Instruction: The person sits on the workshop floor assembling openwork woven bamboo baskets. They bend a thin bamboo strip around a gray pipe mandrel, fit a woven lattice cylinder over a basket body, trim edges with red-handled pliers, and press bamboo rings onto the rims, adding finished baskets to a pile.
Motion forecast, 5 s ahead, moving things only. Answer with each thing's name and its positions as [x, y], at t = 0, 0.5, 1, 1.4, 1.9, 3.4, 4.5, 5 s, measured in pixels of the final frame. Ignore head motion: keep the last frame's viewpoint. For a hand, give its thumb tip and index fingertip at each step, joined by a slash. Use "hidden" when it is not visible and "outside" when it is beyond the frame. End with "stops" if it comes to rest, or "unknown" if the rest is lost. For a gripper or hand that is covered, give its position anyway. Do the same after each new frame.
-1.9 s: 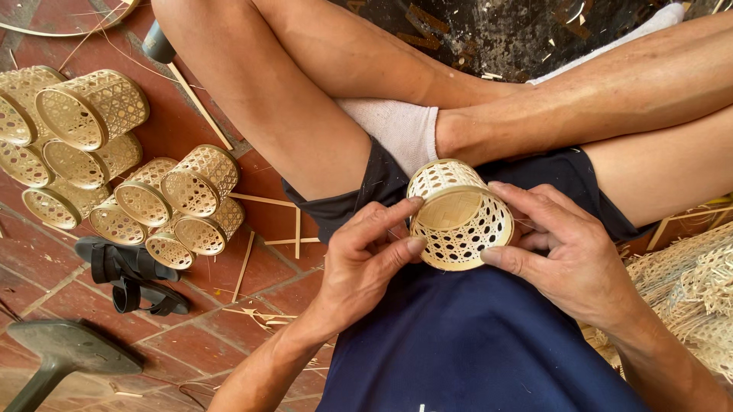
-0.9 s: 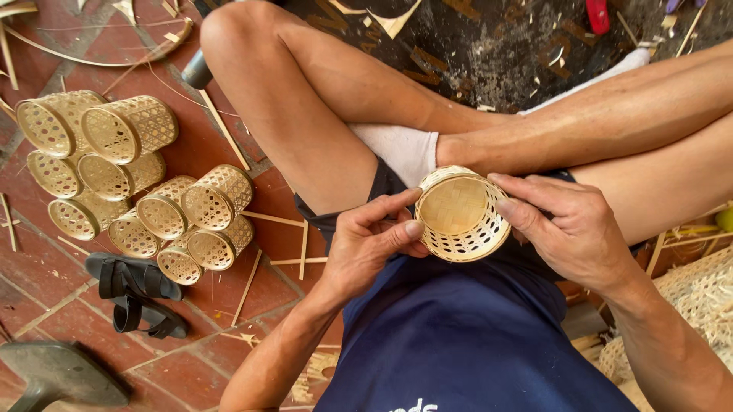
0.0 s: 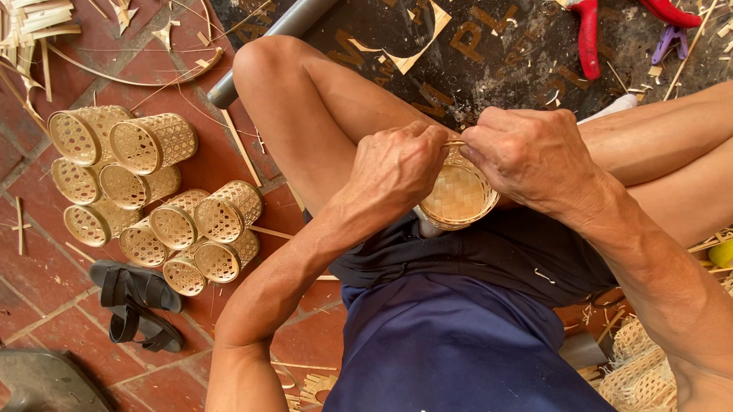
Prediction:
openwork bamboo basket: [458, 192] [463, 204] [459, 197] [451, 192] [444, 175] hidden hidden hidden
left hand: [443, 146]/[434, 145] [435, 175]/[428, 174] [434, 174]/[427, 170] [424, 203]/[426, 169] [411, 177]/[420, 143] [149, 131]/[138, 135] [339, 23]/outside [361, 57]/outside
right hand: [464, 151]/[483, 148] [467, 166]/[482, 163] [482, 185]/[482, 158] [487, 196]/[486, 169] [482, 170]/[476, 140] [623, 116]/[608, 100] outside outside

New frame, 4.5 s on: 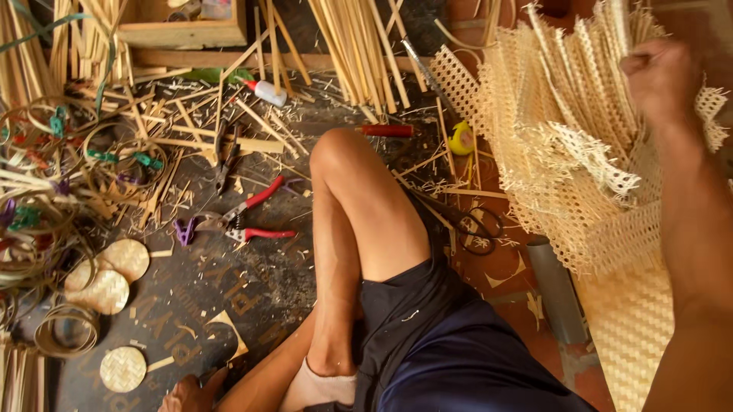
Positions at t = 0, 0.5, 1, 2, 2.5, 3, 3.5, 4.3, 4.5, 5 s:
woven bamboo lattice strip: hidden [589, 8] [314, 281] [201, 284] [190, 287] [212, 324] [205, 340] [241, 302] [223, 295] [205, 279]
large black scissors: [464, 221] [464, 221] [464, 221] [445, 195] [432, 177] [326, 254] [334, 238] [353, 203] [441, 152] hidden
left hand: [188, 359]/[154, 355] [211, 353]/[170, 339] [258, 281]/[237, 268] [241, 257]/[246, 233] [222, 260]/[223, 233] [246, 270]/[269, 242] [241, 287]/[221, 261] [276, 270]/[281, 243] [256, 272]/[253, 253] [271, 277]/[272, 265]
right hand: [631, 59]/[624, 56] [640, 21]/[637, 6] [315, 237]/[303, 238] [464, 217]/[458, 184] [430, 222]/[414, 189] [318, 290]/[297, 254] [333, 278]/[321, 254] [355, 232]/[351, 230] [425, 160]/[420, 139] [421, 157]/[427, 149]

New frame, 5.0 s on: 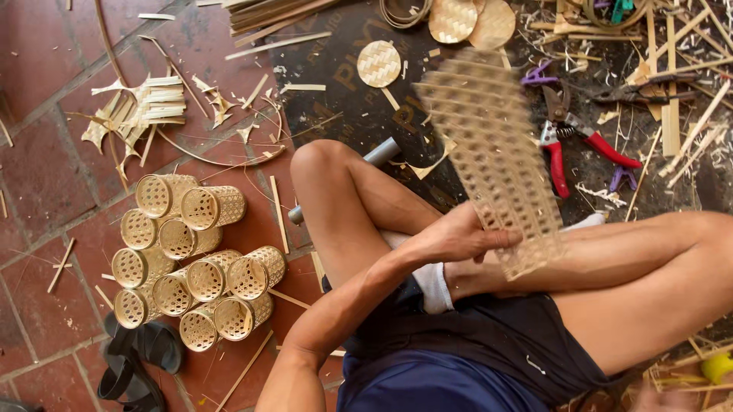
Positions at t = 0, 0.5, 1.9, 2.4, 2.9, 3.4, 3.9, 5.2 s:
woven bamboo lattice strip: [490, 160] [460, 213] [331, 224] [335, 209] [327, 194] [317, 195] [313, 194] [324, 193]
left hand: [517, 238]/[524, 229] [351, 166]/[368, 147] [337, 264]/[328, 241] [341, 245]/[339, 233] [322, 231]/[328, 222] [310, 222]/[321, 220] [317, 223]/[318, 209] [325, 230]/[327, 211]
right hand: [661, 346]/[674, 352] [495, 315]/[499, 286] [349, 240]/[360, 238] [360, 233]/[354, 222] [349, 215]/[345, 213] [337, 198]/[334, 207] [345, 203]/[341, 211] [352, 220]/[346, 216]

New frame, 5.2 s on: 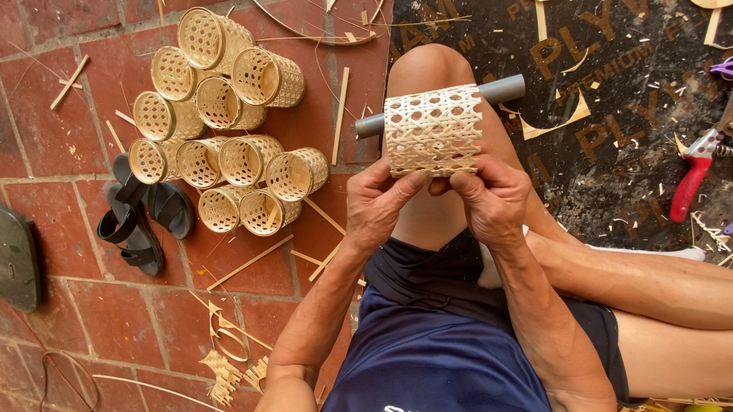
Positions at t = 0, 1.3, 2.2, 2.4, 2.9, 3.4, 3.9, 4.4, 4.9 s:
woven bamboo lattice strip: [433, 132] [406, 161] [445, 179] [436, 183] [407, 175] [420, 162] [439, 174] [445, 186] [433, 200]
bamboo ring: hidden hidden outside [680, 124] [519, 137] [567, 129] [469, 175] [449, 182] [433, 201]
left hand: [418, 177]/[423, 154] [418, 205]/[384, 117] [447, 234]/[431, 125] [443, 236]/[420, 134] [421, 225]/[386, 132] [437, 214]/[394, 119] [449, 221]/[411, 130] [460, 221]/[421, 149] [457, 225]/[402, 165]
right hand: [459, 179]/[446, 169] [540, 30]/[540, 37] outside outside [571, 133]/[565, 103] [561, 158]/[572, 147] [516, 166]/[505, 149] [477, 162]/[474, 143] [471, 173]/[454, 167]

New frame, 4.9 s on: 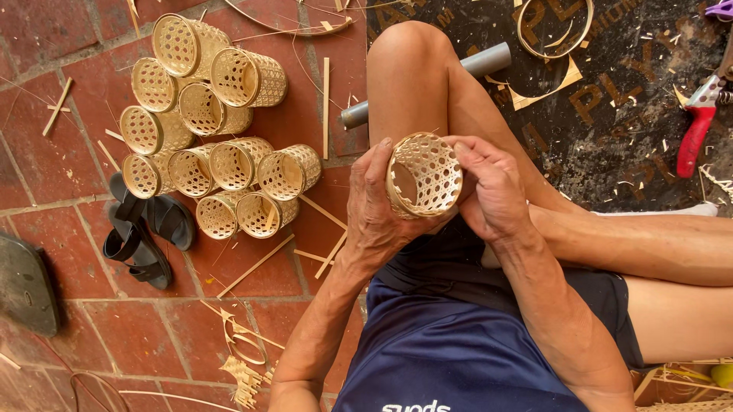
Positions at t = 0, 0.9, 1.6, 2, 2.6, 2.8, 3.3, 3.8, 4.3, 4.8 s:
woven bamboo lattice strip: [424, 176] [410, 161] [418, 162] [414, 155] [399, 176] [369, 161] [389, 132] [478, 110] [601, 103] [592, 105]
bamboo ring: [424, 177] [410, 166] [423, 153] [416, 145] [389, 168] [348, 157] [354, 130] [440, 104] [602, 103] [590, 109]
bamboo ring: [555, 23] [555, 23] [555, 23] [555, 23] [555, 23] [555, 23] [581, 16] [648, 118] [712, 192] [666, 274]
left hand: [451, 199]/[384, 142] [443, 190]/[369, 135] [413, 230]/[420, 117] [432, 212]/[390, 118] [384, 193]/[386, 173] [360, 187]/[364, 170] [365, 168]/[372, 143] [452, 138]/[462, 109] [603, 170]/[614, 137] [602, 247]/[597, 274]
right hand: [460, 144]/[443, 141] [412, 197]/[452, 115] [443, 160]/[442, 144] [432, 197]/[461, 113] [446, 194]/[434, 176] [521, 100]/[522, 96] [602, 28]/[610, 17] outside/[729, 107] outside [701, 232]/outside

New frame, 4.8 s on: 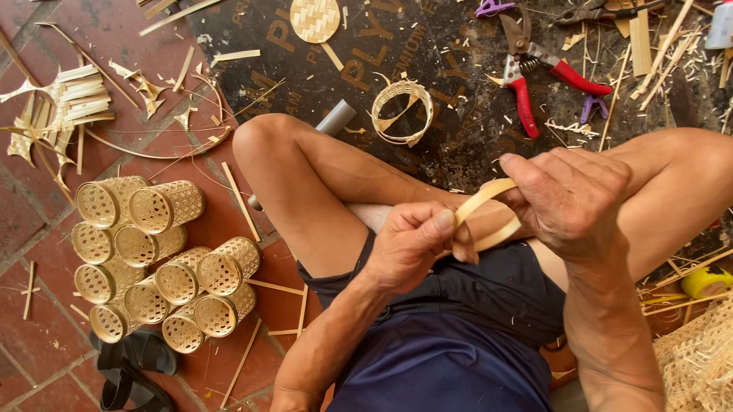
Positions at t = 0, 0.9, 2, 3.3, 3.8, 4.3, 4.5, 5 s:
bamboo ring: [490, 215] [453, 188] [430, 229] [435, 167] [443, 187] [429, 163] [420, 172] [437, 122]
left hand: [441, 215]/[451, 237] [401, 203]/[420, 184] [407, 205]/[406, 185] [375, 187]/[398, 200] [385, 204]/[404, 222] [381, 184]/[397, 178] [379, 181]/[393, 179] [370, 130]/[362, 111]
right hand: [496, 172]/[510, 154] [529, 185]/[494, 211] [477, 222]/[462, 261] [512, 172]/[475, 213] [509, 187]/[478, 231] [484, 173]/[462, 156] [461, 171]/[453, 149] [467, 115]/[465, 102]

